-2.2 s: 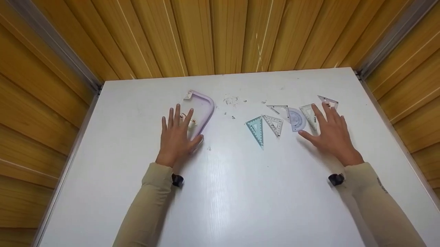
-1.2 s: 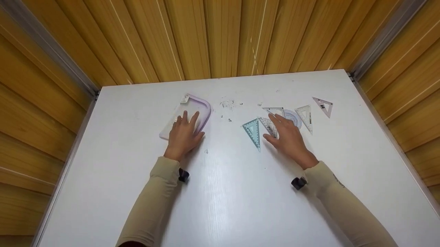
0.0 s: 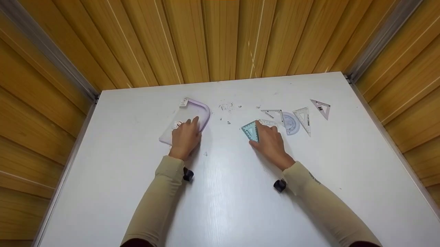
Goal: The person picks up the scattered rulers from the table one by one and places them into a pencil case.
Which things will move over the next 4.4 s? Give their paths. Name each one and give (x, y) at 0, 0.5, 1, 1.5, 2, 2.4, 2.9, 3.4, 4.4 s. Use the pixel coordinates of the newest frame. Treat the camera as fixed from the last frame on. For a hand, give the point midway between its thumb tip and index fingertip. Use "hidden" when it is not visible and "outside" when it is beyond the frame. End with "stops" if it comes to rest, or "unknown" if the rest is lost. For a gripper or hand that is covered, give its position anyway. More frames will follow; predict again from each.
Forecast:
clear pencil case with purple trim: (187, 122) (187, 122) (188, 123) (189, 124) (192, 124) (195, 125) stops
teal triangle ruler: (251, 131) (252, 129) (254, 129) (255, 127) (262, 124) (268, 121) (275, 114) (278, 112) (268, 103)
left hand: (202, 127) (200, 126) (197, 124) (196, 124) (195, 123) (193, 122) (191, 121) stops
right hand: (257, 134) (262, 132) (265, 131) (266, 131) (272, 128) (277, 125) (285, 120) (286, 117) (276, 107)

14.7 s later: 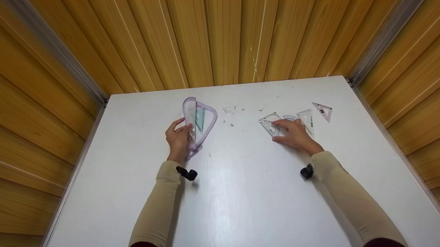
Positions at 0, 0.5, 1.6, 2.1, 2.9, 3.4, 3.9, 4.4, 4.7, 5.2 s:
clear triangle ruler with protractor markings: (270, 128) (271, 128) (273, 126) (272, 124) (270, 118) (269, 112) (265, 110) (262, 109) (259, 107) (250, 103)
right hand: (276, 133) (276, 132) (283, 127) (282, 126) (280, 118) (279, 113) (275, 111) (271, 110) (268, 107) (259, 102)

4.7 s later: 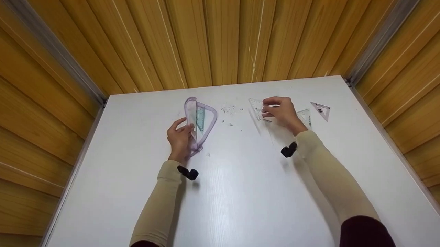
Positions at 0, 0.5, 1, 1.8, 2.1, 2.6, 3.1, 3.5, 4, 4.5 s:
clear triangle ruler with protractor markings: (258, 107) (249, 102) (239, 103) (223, 108) (216, 111) (208, 115) (204, 118) stops
right hand: (267, 107) (258, 102) (248, 103) (231, 108) (224, 110) (216, 113) (210, 117) stops

